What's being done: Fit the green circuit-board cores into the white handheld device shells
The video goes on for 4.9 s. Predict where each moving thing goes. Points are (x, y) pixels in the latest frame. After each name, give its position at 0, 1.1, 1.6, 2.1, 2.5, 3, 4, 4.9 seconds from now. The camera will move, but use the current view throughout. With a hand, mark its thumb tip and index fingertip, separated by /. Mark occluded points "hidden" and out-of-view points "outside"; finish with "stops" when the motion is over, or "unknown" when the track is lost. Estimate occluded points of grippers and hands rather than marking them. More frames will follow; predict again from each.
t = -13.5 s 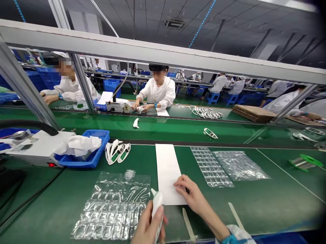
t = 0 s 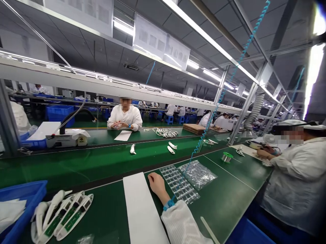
white device body with green circuit board: (173, 146) (173, 146) (160, 148) (99, 227) hidden outside hidden hidden
white front shell with buttons: (171, 150) (160, 148) (155, 150) outside hidden hidden hidden hidden
right hand: (148, 177)/(149, 178) (163, 151)/(164, 149) (158, 151)/(160, 149) (114, 223)/(108, 238) outside unknown

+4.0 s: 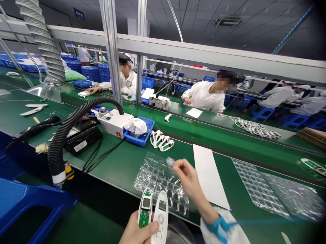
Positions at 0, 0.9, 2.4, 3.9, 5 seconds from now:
white device body with green circuit board: (145, 209) (131, 204) (127, 208) (52, 216) (62, 238)
white front shell with buttons: (160, 218) (147, 212) (144, 213) (71, 204) (101, 228)
left hand: (156, 219)/(153, 220) (147, 206)/(143, 214) (144, 209)/(139, 216) (53, 202)/(69, 204) (64, 223)/(79, 217)
right hand: (173, 168)/(175, 173) (163, 172)/(163, 177) (146, 199)/(152, 201) (71, 191)/(69, 203) (108, 215)/(95, 232)

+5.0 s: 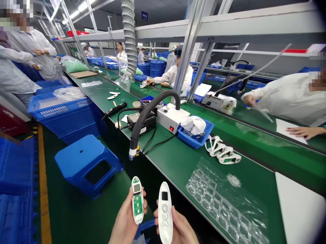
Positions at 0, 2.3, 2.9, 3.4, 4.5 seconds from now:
white device body with green circuit board: (137, 200) outside (313, 240) hidden hidden
white front shell with buttons: (165, 212) outside outside outside outside
left hand: (135, 188)/(144, 189) outside outside/(316, 242) outside outside
right hand: (171, 204)/(158, 212) outside outside outside outside

